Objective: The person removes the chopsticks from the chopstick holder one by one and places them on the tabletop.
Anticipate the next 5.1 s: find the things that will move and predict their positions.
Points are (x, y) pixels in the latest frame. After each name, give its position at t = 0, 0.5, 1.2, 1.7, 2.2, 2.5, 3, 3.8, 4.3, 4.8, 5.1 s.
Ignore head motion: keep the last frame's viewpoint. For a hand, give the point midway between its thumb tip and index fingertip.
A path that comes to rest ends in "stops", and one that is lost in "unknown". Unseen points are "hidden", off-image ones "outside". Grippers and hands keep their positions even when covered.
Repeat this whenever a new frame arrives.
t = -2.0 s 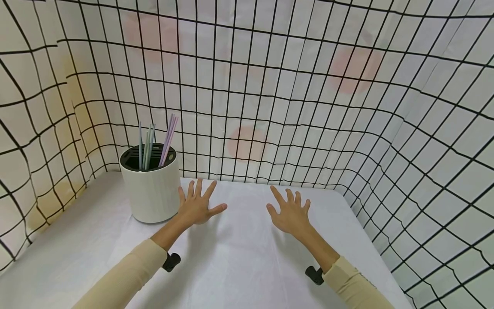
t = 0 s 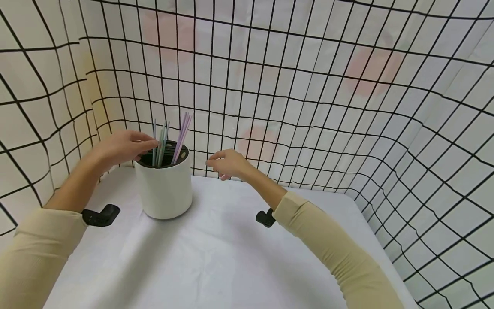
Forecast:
white cylindrical chopstick holder: (164, 181) (164, 181) (164, 180) (165, 180) (166, 181) (170, 182) (191, 191) (236, 201) (247, 204) stops
left hand: (163, 143) (141, 139) (147, 147) (147, 149) (148, 150) (154, 152) (175, 160) (221, 170) (233, 174) (233, 173) (233, 169)
right hand: (211, 162) (197, 152) (192, 152) (190, 153) (190, 154) (195, 157) (217, 164) (264, 176) (275, 178) stops

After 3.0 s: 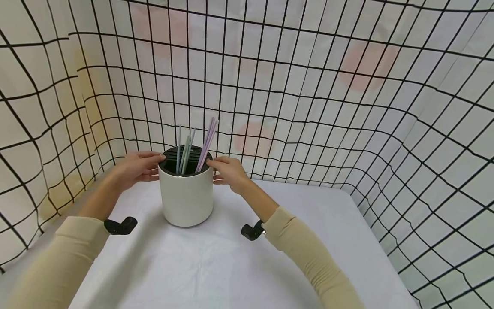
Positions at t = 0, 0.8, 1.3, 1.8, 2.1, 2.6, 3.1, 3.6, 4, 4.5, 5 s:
white cylindrical chopstick holder: (186, 188) (232, 197) (243, 200) stops
pink chopstick: hidden hidden hidden hidden hidden (270, 161) (270, 161) (273, 160) (308, 130) (342, 170) (350, 224)
left hand: (170, 157) (216, 167) (228, 170) stops
right hand: (212, 161) (259, 172) (271, 174) (272, 174) (272, 175) (276, 169) (271, 168) (278, 159) (312, 122) (345, 156) (348, 203)

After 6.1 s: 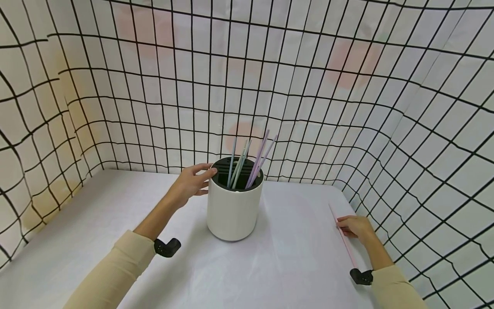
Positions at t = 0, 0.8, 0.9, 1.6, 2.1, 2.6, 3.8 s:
purple chopstick: (265, 160) (265, 160) (265, 160) (265, 160) (265, 159) (276, 144) (331, 204)
right hand: (340, 223) (316, 182) (308, 175) (265, 166) (264, 166) (282, 138) (330, 190)

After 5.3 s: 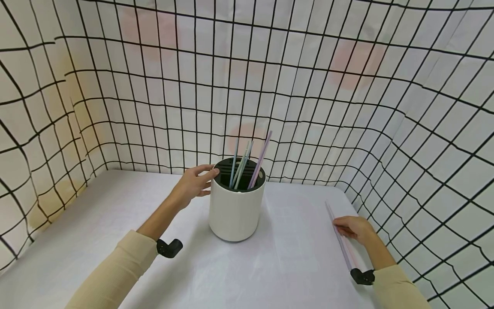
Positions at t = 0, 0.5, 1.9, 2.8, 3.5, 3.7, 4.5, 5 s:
pink chopstick: (262, 160) (262, 160) (261, 160) (291, 137) (322, 162) (324, 171) (333, 229) (333, 237)
right hand: (336, 223) (329, 203) (263, 166) (299, 125) (328, 146) (329, 158) (330, 211) (328, 220)

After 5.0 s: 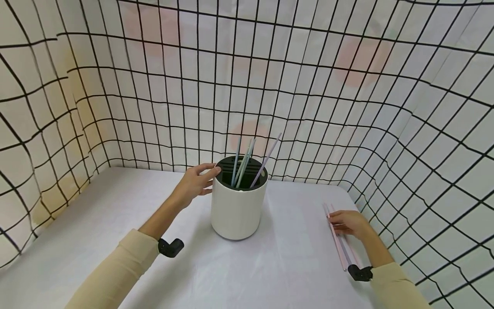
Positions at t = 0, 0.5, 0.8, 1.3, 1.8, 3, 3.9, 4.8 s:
purple chopstick: (266, 160) (266, 160) (266, 160) (266, 160) (266, 160) (273, 147) (308, 149) (324, 211)
right hand: (331, 219) (332, 222) (333, 212) (299, 178) (274, 162) (278, 141) (312, 142) (323, 192)

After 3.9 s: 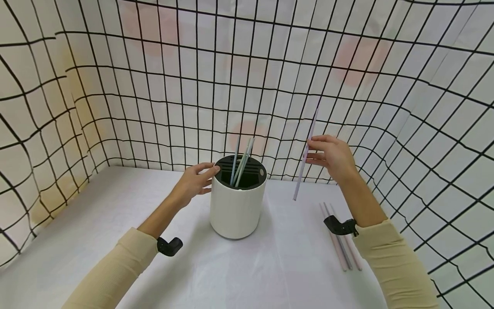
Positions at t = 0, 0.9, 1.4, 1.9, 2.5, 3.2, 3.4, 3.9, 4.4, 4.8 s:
purple chopstick: (307, 149) (323, 210) (327, 226) (329, 234) stops
right hand: (311, 141) (322, 191) (325, 211) (327, 218) (326, 219) (306, 183) (291, 170) (257, 161) (249, 165) (248, 162)

